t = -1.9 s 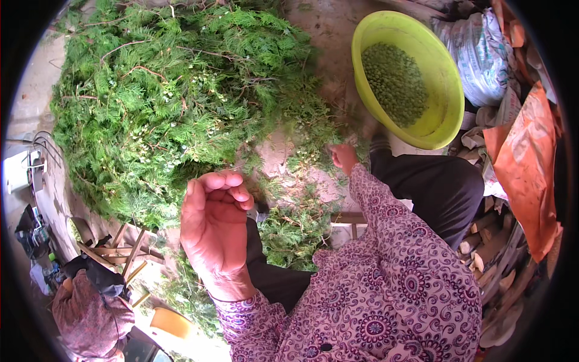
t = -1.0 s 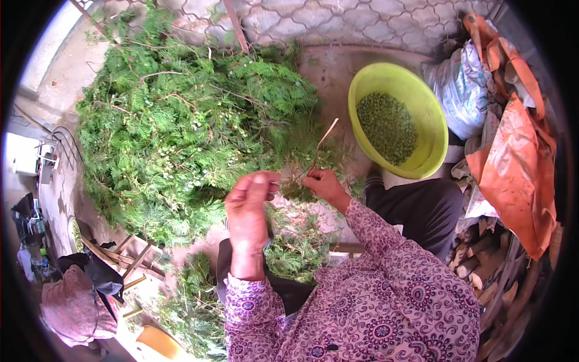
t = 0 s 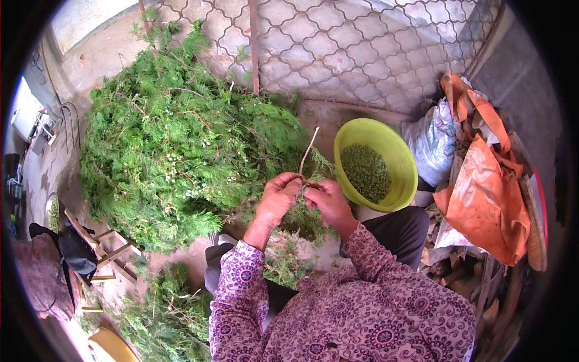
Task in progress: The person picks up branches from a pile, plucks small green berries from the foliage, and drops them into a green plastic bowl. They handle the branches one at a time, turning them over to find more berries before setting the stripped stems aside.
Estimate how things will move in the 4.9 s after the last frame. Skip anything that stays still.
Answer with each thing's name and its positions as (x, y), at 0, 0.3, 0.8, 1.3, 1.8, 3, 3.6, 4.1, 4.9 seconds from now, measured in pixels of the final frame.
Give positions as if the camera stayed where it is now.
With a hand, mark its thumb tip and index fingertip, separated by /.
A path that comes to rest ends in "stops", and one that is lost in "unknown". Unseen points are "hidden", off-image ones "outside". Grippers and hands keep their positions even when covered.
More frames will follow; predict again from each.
cypress branch with green berries: (305, 181) (303, 176) (279, 172) (272, 173) (285, 180) (293, 171) (295, 171) stops
left hand: (301, 180)/(304, 180) (304, 178)/(305, 179) (269, 154)/(273, 154) (255, 149)/(267, 156) (274, 147)/(286, 157) (296, 162)/(294, 163) (299, 162)/(295, 163) (297, 163)/(291, 162) (292, 160)/(285, 160)
right hand: (306, 192)/(303, 191) (307, 185)/(306, 186) (377, 139)/(375, 134) (342, 155)/(341, 155) (298, 192)/(293, 186) (331, 141)/(328, 139) (311, 174)/(308, 172) (329, 176)/(328, 180) (313, 186)/(311, 180)

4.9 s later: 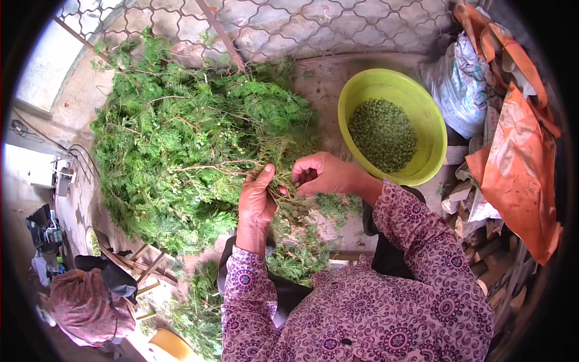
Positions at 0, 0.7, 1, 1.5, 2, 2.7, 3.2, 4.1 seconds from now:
cypress branch with green berries: (279, 183) (287, 165) (298, 150) (283, 181) (299, 194) (304, 196) (297, 200) (310, 219)
left hand: (270, 166)/(267, 161) (264, 178)/(262, 174) (290, 188)/(284, 163) (299, 192)/(299, 168) (295, 197)/(295, 199) (300, 195)/(302, 197) (278, 178)/(284, 181) (307, 204)/(307, 208)
right hand: (299, 194)/(297, 185) (314, 161)/(316, 160) (308, 177)/(311, 177) (305, 185)/(308, 185) (315, 151)/(311, 152) (301, 181)/(299, 181) (310, 174)/(301, 167) (325, 215)/(325, 214)

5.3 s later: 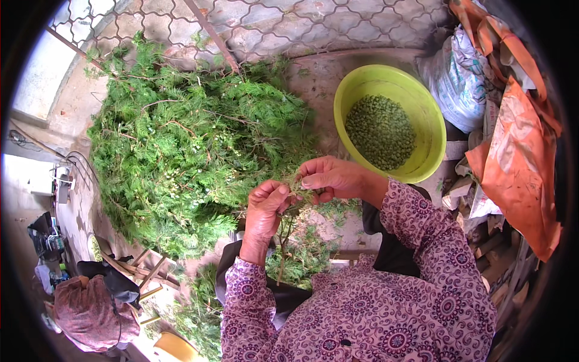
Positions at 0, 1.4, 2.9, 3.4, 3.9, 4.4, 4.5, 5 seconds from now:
cypress branch with green berries: (289, 213) (295, 208) (279, 203) (285, 199) (286, 202) (280, 206) (279, 207) (286, 209)
left hand: (285, 186)/(286, 190) (287, 182)/(288, 186) (222, 169)/(233, 181) (234, 163)/(245, 177) (242, 164)/(245, 181) unknown
right hand: (305, 179)/(300, 183) (306, 181)/(302, 179) (324, 169)/(323, 163) (291, 186)/(291, 174) (303, 166)/(300, 168) (303, 163)/(300, 164) (298, 180)/(298, 177) (305, 188)/(302, 185)

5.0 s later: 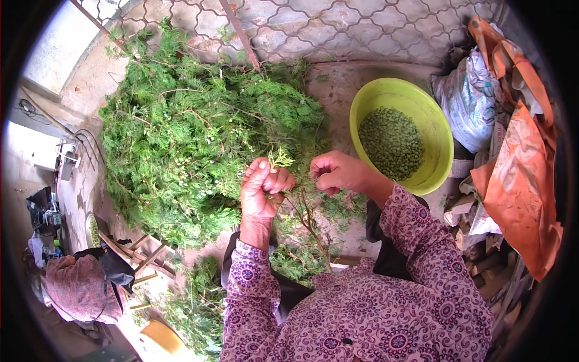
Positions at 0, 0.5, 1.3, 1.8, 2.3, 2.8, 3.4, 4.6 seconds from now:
cypress branch with green berries: (300, 204) (295, 203) (296, 182) (307, 168) (291, 162) (300, 178) (303, 198) (300, 194)
left hand: (260, 161)/(259, 178) (248, 161)/(253, 175) (242, 157)/(253, 165) (245, 155)/(248, 154) (301, 165)/(285, 156) (295, 164)/(292, 171) (310, 172)/(299, 181) (309, 174)/(307, 180)
right hand: (318, 186)/(315, 183) (386, 117)/(388, 107) (307, 184)/(309, 186) (314, 170)/(329, 167) (307, 191)/(313, 183) (303, 206)/(310, 194) (310, 167)/(315, 157) (316, 164)/(318, 167)

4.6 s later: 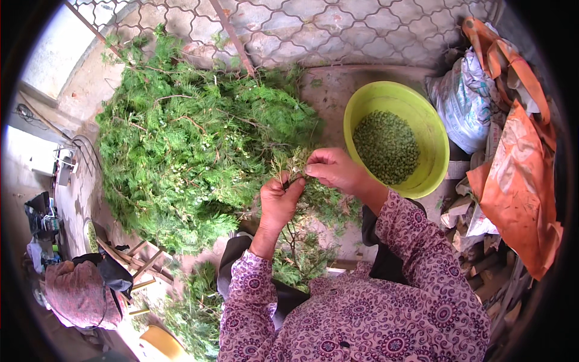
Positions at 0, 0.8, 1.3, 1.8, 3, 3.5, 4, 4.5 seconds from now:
cypress branch with green berries: (293, 201) (281, 195) (290, 194) (276, 201) (301, 198) (272, 204) (278, 202) (289, 203)
left hand: (303, 181)/(300, 187) (272, 172)/(271, 172) (289, 175)/(290, 174) (262, 167)/(257, 174) (298, 184)/(292, 178) (256, 177)/(251, 171) (262, 175)/(255, 169) (274, 179)/(268, 175)
right hand: (309, 171)/(311, 173) (313, 161)/(309, 160) (309, 167)/(310, 168) (321, 164)/(317, 164) (329, 146)/(325, 146) (302, 174)/(296, 181) (294, 186)/(287, 177) (308, 174)/(309, 171)

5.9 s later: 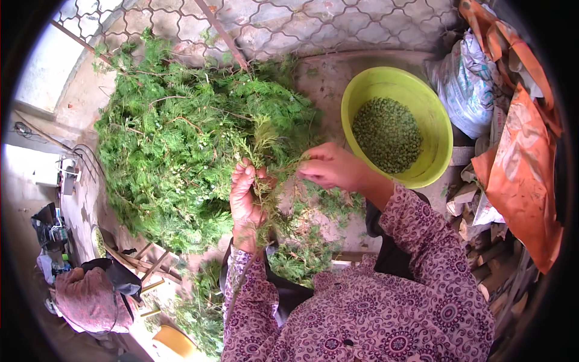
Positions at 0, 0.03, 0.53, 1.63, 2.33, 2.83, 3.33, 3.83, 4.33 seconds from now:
cypress branch with green berries: (264, 195) (267, 195) (294, 194) (302, 175) (304, 187) (289, 209) (298, 232) (305, 241) (310, 250)
left hand: (244, 169)/(243, 162) (243, 169)/(243, 161) (282, 174)/(275, 169) (298, 185)/(298, 170) (309, 189)/(308, 179) (292, 197)/(289, 195) (302, 223)/(296, 219) (309, 231)/(306, 229) (313, 229)/(316, 238)
right hand: (304, 170)/(303, 178) (309, 167)/(307, 178) (381, 104)/(378, 98) (309, 166)/(308, 167) (310, 172)/(309, 168) (317, 187)/(319, 174) (317, 222)/(317, 202) (325, 225)/(322, 214) (332, 195)/(328, 193)

